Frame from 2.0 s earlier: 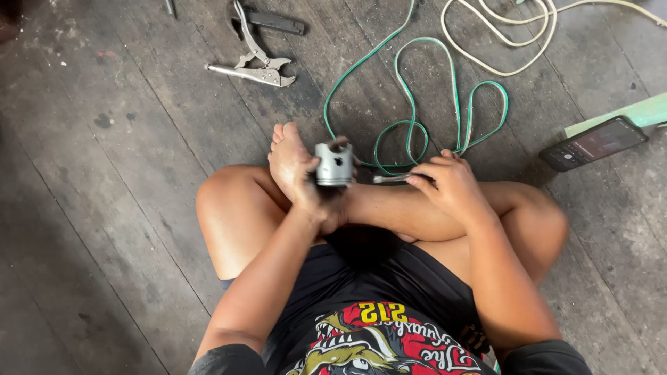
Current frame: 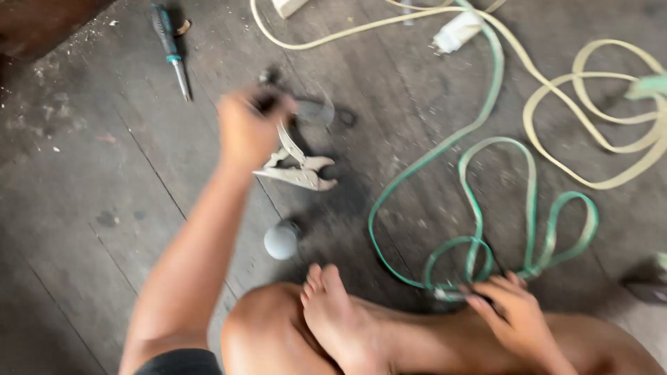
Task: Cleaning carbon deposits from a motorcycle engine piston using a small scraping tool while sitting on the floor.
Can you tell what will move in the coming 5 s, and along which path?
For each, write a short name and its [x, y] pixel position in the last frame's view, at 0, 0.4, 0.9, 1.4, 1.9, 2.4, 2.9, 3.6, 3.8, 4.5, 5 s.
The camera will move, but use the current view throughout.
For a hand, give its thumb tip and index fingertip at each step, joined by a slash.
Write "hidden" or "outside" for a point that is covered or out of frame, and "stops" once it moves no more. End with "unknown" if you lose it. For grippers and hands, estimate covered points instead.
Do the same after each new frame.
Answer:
dark-handled toothbrush: [465, 295] [388, 207] [409, 175] [425, 203] [398, 208] [401, 194] [407, 191] [397, 206] [403, 195] [412, 182] [405, 183]
thin metal piston ring: hidden hidden [345, 180] [384, 215] [358, 194] [361, 202] stops
left hand: [281, 96]/[280, 89] [354, 147]/[336, 143] [362, 177]/[360, 176] [384, 248]/[383, 182] [352, 209]/[363, 176] [351, 214]/[365, 183] [353, 215]/[366, 189] stops
right hand: [468, 297]/[464, 287] [397, 212]/[397, 208] [393, 188]/[392, 183] [400, 216]/[397, 220] [401, 207]/[398, 212] [403, 196]/[410, 196] [402, 194]/[413, 192] [397, 203]/[406, 199] [402, 195]/[411, 190] [404, 187]/[413, 183] [399, 187]/[408, 182]

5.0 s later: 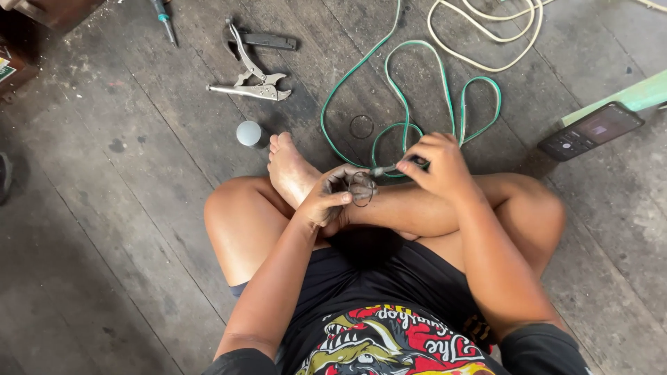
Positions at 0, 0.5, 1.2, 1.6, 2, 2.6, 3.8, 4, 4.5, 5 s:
dark-handled toothbrush: [401, 166] [385, 164] [375, 186] [378, 174] [372, 188] [370, 179] [373, 192] [372, 181] [372, 199] [369, 193]
thin metal piston ring: [361, 189] [360, 185] [353, 179] stops
left hand: [350, 197]/[366, 172] [353, 193]/[363, 168] [348, 184]/[356, 163] [343, 182]/[353, 164] [340, 182]/[353, 163] [340, 183]/[353, 164] [344, 186]/[356, 168] [346, 188]/[356, 168] [347, 186]/[357, 164] [347, 185]/[357, 162]
right hand: [395, 169]/[405, 165] [386, 172]/[387, 168] [379, 193]/[375, 183] [381, 188]/[377, 178] [379, 195]/[376, 189] [377, 192]/[374, 183] [375, 202]/[375, 194] [373, 195]/[374, 189] [373, 207]/[375, 204] [370, 201]/[372, 197]

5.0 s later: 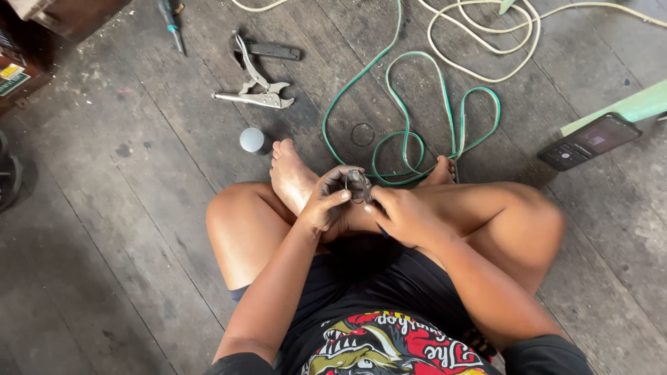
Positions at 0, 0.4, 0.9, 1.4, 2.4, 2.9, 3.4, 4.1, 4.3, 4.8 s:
dark-handled toothbrush: [372, 201] [373, 203] [375, 198] [382, 192] [374, 206] [373, 211] [377, 196] [376, 195] [378, 184] [378, 194]
right hand: [373, 209]/[374, 205] [376, 212]/[379, 210] [375, 207]/[378, 202] [377, 205]/[381, 199] [374, 212]/[382, 211] [370, 213]/[376, 211] [374, 203]/[380, 206] [373, 204]/[373, 189] [377, 199]/[378, 179] [375, 210]/[373, 187]

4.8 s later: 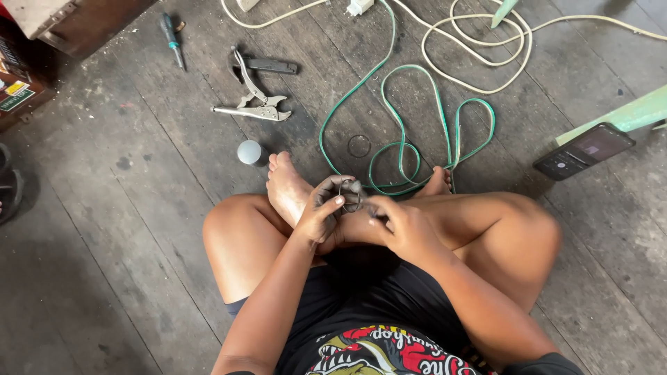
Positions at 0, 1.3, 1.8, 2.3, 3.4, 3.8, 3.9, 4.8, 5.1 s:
dark-handled toothbrush: [373, 209] [371, 215] [380, 203] [380, 206] [382, 193] [388, 189] [384, 198] [390, 205] [393, 206]
left hand: [343, 197]/[352, 179] [344, 195]/[353, 176] [344, 194]/[354, 176] [334, 190]/[347, 172] [347, 209]/[358, 181] [353, 214]/[357, 181] [347, 210]/[354, 179] [350, 212]/[356, 180] [356, 217]/[359, 183]
right hand: [370, 226]/[368, 203] [374, 221]/[372, 211] [373, 217]/[372, 206] [379, 215]/[373, 207] [371, 207]/[370, 207] [380, 197]/[378, 210] [387, 201]/[385, 218] [393, 198]/[404, 213] [394, 202]/[406, 207]

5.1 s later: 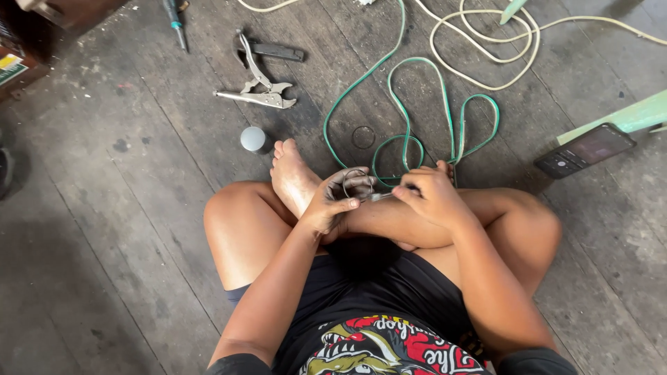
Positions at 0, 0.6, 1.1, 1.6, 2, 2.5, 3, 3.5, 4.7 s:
dark-handled toothbrush: [396, 193] [400, 189] [404, 184] [408, 175] [405, 176] [400, 175] [400, 182] [413, 172] [395, 181]
thin metal piston ring: [357, 186] [364, 190] [366, 194] [366, 192] [366, 188] [368, 190] [367, 197] [365, 200] [369, 196]
left hand: [360, 202]/[363, 168] [371, 209]/[371, 175] [372, 214]/[374, 183] [372, 210]/[374, 181] [371, 206]/[374, 179] [370, 206]/[374, 182] [364, 206]/[376, 189] [358, 205]/[377, 196] [364, 192]/[382, 190]
right hand: [397, 189]/[409, 195] [399, 184]/[414, 186] [401, 185]/[418, 181] [402, 177]/[420, 174] [397, 179]/[417, 171] [394, 180]/[414, 169] [396, 183]/[416, 172] [402, 182]/[422, 167] [382, 187]/[386, 189]

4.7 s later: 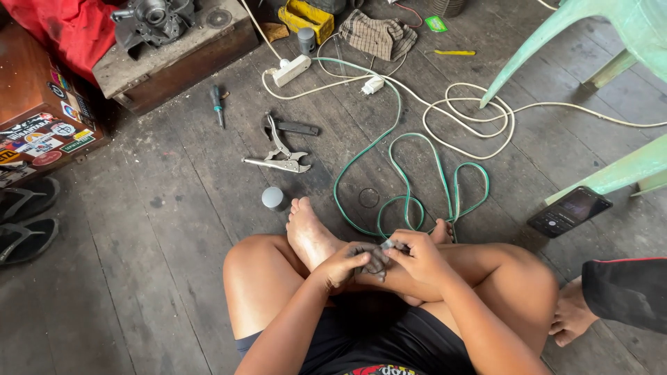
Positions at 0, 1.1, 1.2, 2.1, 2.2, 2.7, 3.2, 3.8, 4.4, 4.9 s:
dark-handled toothbrush: [396, 246] [412, 229] [411, 228] [403, 235] [403, 235] [398, 237] [399, 235] [398, 234] [402, 231] [407, 227]
thin metal piston ring: [373, 259] [371, 246] stops
left hand: [368, 253]/[385, 256] [365, 246]/[378, 234] [366, 247]/[378, 235] [367, 247]/[378, 238] [367, 247]/[380, 237] [367, 243]/[379, 235] [369, 240]/[379, 233] [368, 238]/[380, 229] [366, 237]/[379, 229] [364, 236]/[377, 231]
right hand: [385, 252]/[388, 253] [408, 226]/[424, 230] [408, 227]/[423, 228] [400, 230]/[416, 223] [398, 231]/[415, 225] [391, 236]/[409, 227] [395, 231]/[412, 224] [392, 233]/[411, 223] [396, 231]/[414, 222] [400, 228]/[418, 220]

